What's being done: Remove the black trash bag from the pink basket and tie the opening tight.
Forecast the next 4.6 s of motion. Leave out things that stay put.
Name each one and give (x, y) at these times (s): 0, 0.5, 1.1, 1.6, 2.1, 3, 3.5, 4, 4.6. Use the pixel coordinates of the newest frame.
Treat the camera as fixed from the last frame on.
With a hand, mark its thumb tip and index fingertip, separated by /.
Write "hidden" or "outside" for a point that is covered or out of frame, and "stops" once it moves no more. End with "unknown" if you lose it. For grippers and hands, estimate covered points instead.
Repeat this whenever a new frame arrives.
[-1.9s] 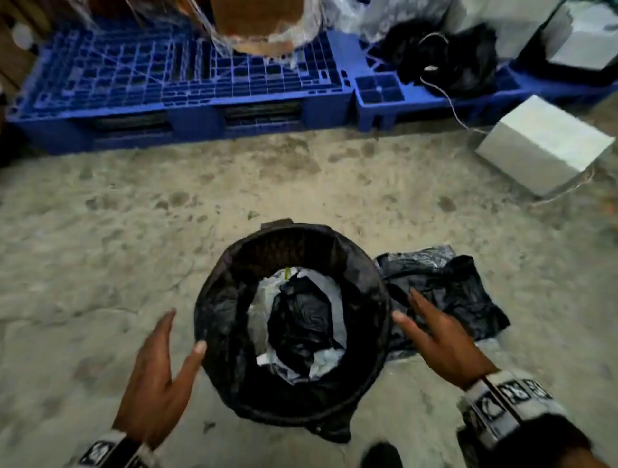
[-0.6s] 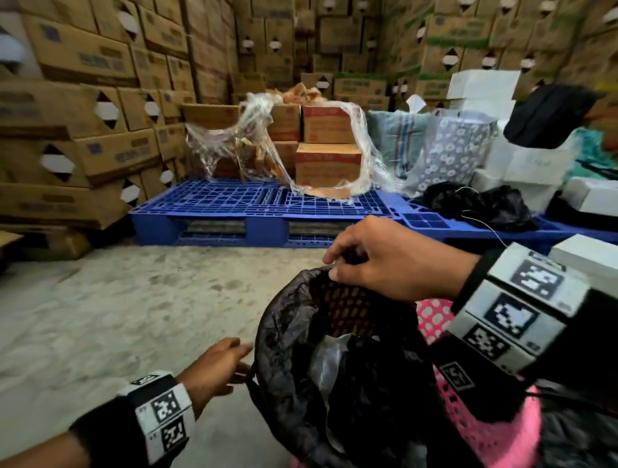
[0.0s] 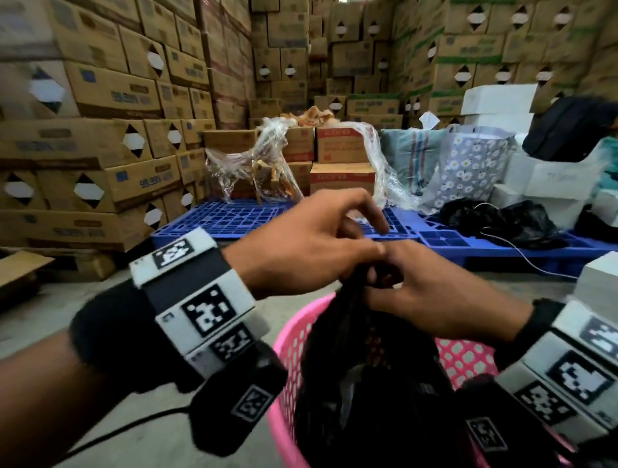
filled black trash bag: (377, 386) (390, 421) (378, 420) (390, 397) (375, 395) (377, 403) (376, 408) (386, 437) (388, 447)
left hand: (379, 238)/(387, 230) (370, 302)/(380, 304) (313, 321)/(310, 305) (390, 267)/(380, 294) (370, 286)/(349, 313) (378, 313)/(367, 314) (365, 294)/(365, 311) (312, 392)/(297, 385) (391, 317)/(407, 335)
right hand: (350, 292)/(348, 286) (413, 314)/(410, 325) (468, 308)/(498, 314) (403, 271)/(415, 260) (379, 324)/(388, 325) (386, 313)/(371, 314) (375, 332)/(371, 315) (558, 420)/(582, 428) (426, 334)/(423, 337)

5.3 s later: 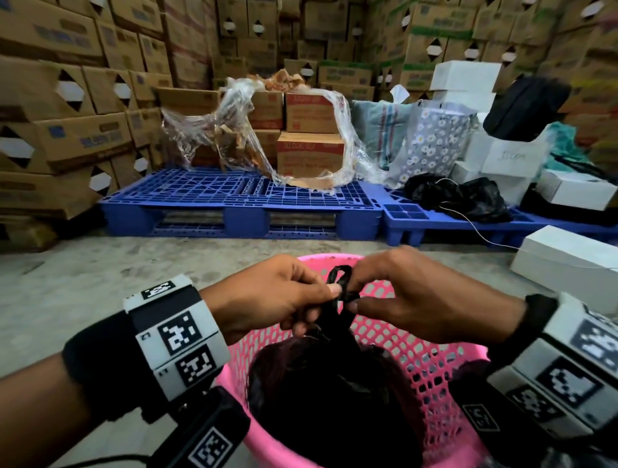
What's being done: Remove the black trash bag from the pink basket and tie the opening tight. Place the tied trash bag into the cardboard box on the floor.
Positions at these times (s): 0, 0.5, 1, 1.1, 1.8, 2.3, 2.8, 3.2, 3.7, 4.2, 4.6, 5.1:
filled black trash bag: (333, 396) (331, 398) (331, 395) (332, 395) (333, 397) (337, 378) (381, 252) hidden hidden hidden hidden hidden
left hand: (344, 291)/(327, 320) (341, 292)/(341, 305) (342, 292)/(351, 305) (330, 298)/(337, 302) (349, 307)/(360, 313) (328, 288)/(333, 297) (341, 210)/(348, 211) unknown
right hand: (343, 308)/(342, 311) (345, 302)/(344, 311) (355, 299)/(361, 291) (370, 308)/(373, 307) (353, 295)/(352, 292) (433, 343)/(413, 290) (480, 204)/(445, 237) unknown

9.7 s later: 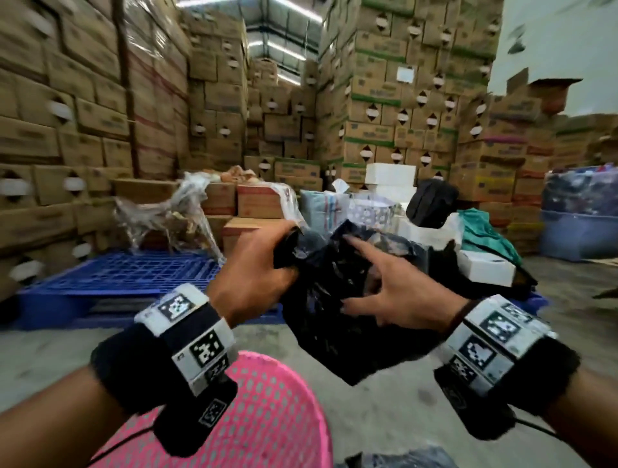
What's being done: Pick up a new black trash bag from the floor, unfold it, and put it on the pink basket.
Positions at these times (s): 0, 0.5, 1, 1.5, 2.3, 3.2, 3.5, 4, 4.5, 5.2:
empty black trash bag: (348, 299) (168, 358) (158, 373) (179, 458) outside outside outside outside outside outside
left hand: (302, 267)/(311, 254) (185, 289)/(193, 310) (204, 346)/(189, 311) (188, 397)/(198, 372) (150, 430)/(137, 437) outside outside outside outside outside/(32, 460)
right hand: (338, 304)/(335, 245) (182, 348)/(202, 362) (211, 314)/(233, 250) (248, 367)/(267, 378) (225, 409)/(241, 384) outside outside outside outside (312, 420)/(313, 412)

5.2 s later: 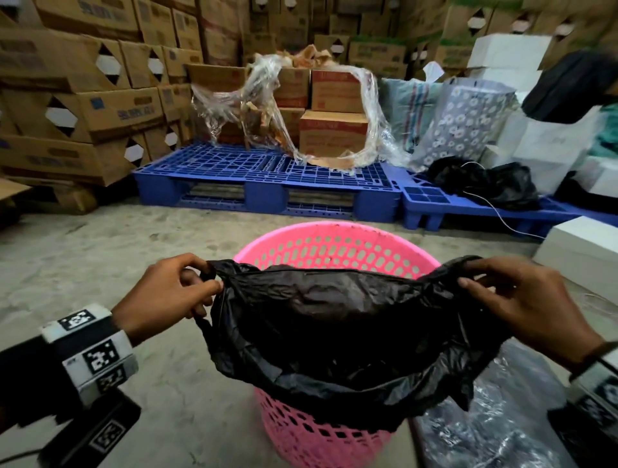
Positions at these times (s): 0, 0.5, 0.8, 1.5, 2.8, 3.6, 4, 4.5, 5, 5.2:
pink plastic basket: (338, 343) (342, 333) (344, 325) (329, 326) (309, 340) (302, 341) (301, 338) (304, 335) (308, 346) (329, 370)
empty black trash bag: (348, 338) (349, 334) (348, 332) (321, 308) (308, 277) (301, 294) (298, 299) (302, 304) (306, 312) (329, 352)
left hand: (220, 281)/(217, 276) (248, 270)/(240, 275) (252, 263)/(252, 272) (241, 294)/(231, 268) (236, 305)/(250, 271) (238, 392)/(225, 363) (221, 361)/(208, 373) (214, 396)/(208, 406) (248, 389)/(245, 369) (254, 462)/(260, 419)
right hand: (457, 283)/(458, 276) (438, 264)/(427, 262) (425, 264)/(425, 267) (418, 321)/(437, 357) (348, 387)/(363, 372) (393, 376)/(401, 354) (398, 362)/(400, 365) (395, 373)/(394, 377) (396, 383)/(396, 359) (435, 459)/(453, 429)

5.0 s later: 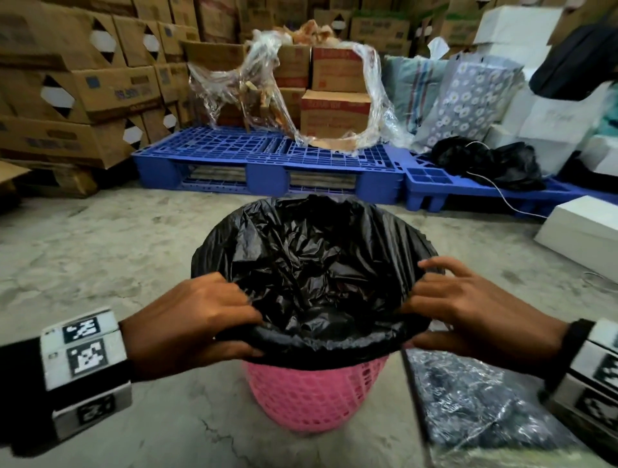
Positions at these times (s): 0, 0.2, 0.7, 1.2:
pink plastic basket: (317, 317) (338, 338) (343, 331) (331, 303)
empty black trash bag: (317, 280) (340, 315) (346, 325) (355, 311)
left hand: (263, 349)/(259, 334) (271, 414)/(276, 377) (255, 308)/(267, 249) (252, 275)/(274, 252)
right hand: (404, 345)/(404, 324) (444, 409)/(460, 384) (346, 365)/(283, 304) (306, 374)/(273, 314)

